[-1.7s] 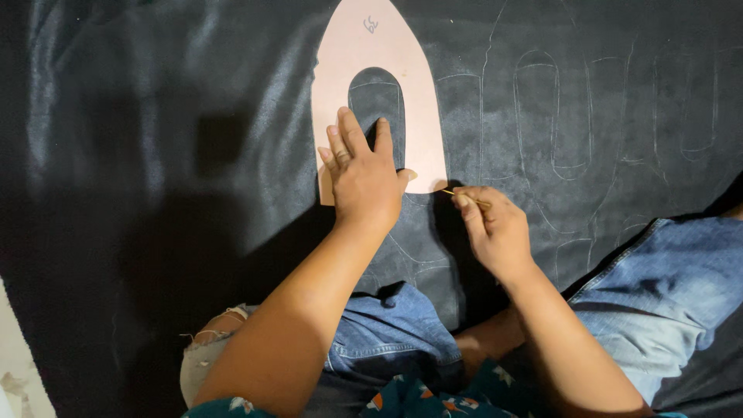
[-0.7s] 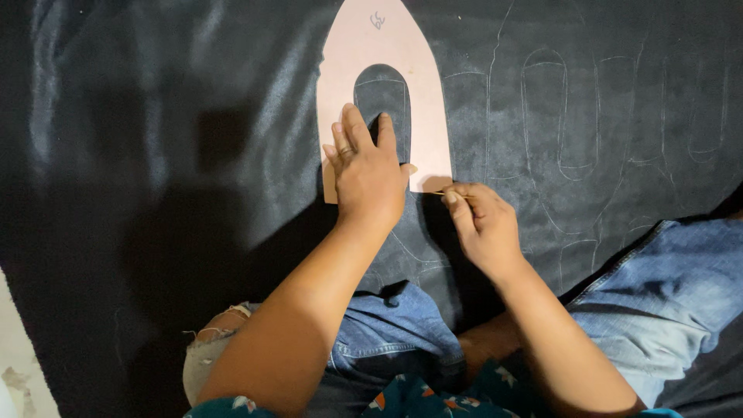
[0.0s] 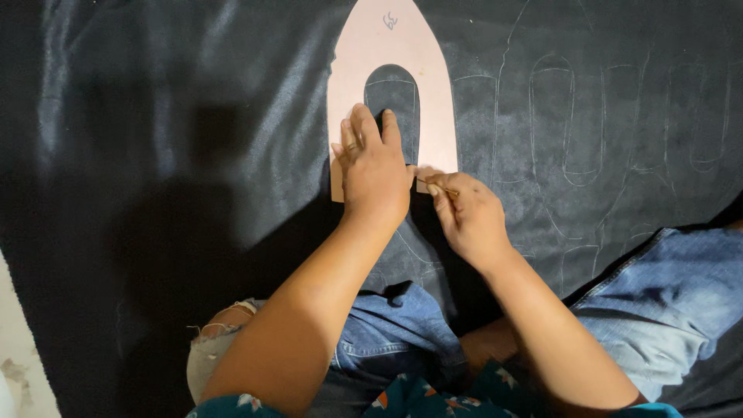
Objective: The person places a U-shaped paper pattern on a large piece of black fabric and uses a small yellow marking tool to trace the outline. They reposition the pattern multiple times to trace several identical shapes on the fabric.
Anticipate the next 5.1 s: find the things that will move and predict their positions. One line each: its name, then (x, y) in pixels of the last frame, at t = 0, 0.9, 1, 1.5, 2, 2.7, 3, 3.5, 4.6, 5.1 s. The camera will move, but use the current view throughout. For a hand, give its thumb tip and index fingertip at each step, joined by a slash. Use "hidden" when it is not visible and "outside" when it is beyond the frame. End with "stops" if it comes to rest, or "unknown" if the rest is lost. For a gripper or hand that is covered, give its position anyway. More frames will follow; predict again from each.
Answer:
small yellow marking tool: (435, 186) (440, 167) (437, 181) (438, 147) (445, 111) (439, 69) (415, 58) (390, 71) (385, 117) (387, 79)
left hand: (409, 166)/(383, 110) (369, 142)/(363, 91) (368, 144)/(359, 88) (370, 143)/(356, 93) (370, 143)/(356, 92) (373, 143)/(356, 94) (372, 143)/(356, 94) (372, 142)/(356, 95) (365, 138)/(357, 92) (362, 140)/(355, 93)
right hand: (432, 191)/(434, 186) (436, 172)/(440, 165) (432, 177)/(438, 172) (434, 142)/(442, 138) (434, 110)/(442, 106) (431, 64)/(431, 65) (411, 55)/(409, 58) (391, 69)/(391, 70) (384, 111)/(383, 109) (397, 86)/(392, 83)

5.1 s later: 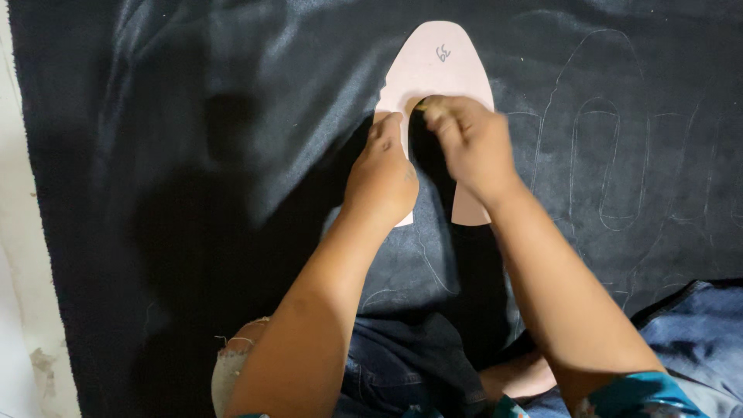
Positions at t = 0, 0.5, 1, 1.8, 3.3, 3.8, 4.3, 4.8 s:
small yellow marking tool: (430, 107) (424, 144) (428, 208) (430, 219) (399, 231) (402, 232) (400, 236) (428, 230)
right hand: (439, 114)/(434, 110) (426, 151)/(423, 146) (431, 207)/(428, 203) (428, 223)/(426, 216) (399, 239)/(396, 230) (400, 236)/(394, 228) (392, 241)/(393, 231) (420, 239)/(421, 229)

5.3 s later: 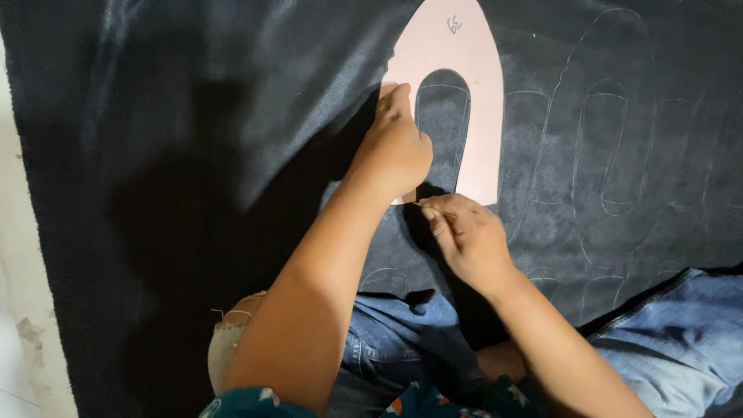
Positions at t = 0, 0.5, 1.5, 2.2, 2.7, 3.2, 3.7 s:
pink U-shaped paper pattern marked 39: (446, 59) (446, 59) (446, 59) (428, 55) (367, 98) (390, 276) (373, 268)
small yellow marking tool: (432, 208) (439, 207) (395, 203) (482, 266) (488, 263) (457, 257) (448, 239)
left hand: (411, 132)/(398, 85) (410, 131)/(399, 85) (417, 121)/(399, 82) (402, 159)/(359, 95) (282, 171)/(281, 155) (307, 221)/(314, 205) (303, 210)/(300, 173)
right hand: (428, 214)/(428, 206) (433, 209)/(437, 205) (393, 211)/(392, 201) (489, 253)/(475, 260) (495, 250)/(470, 239) (455, 268)/(436, 251) (434, 252)/(427, 238)

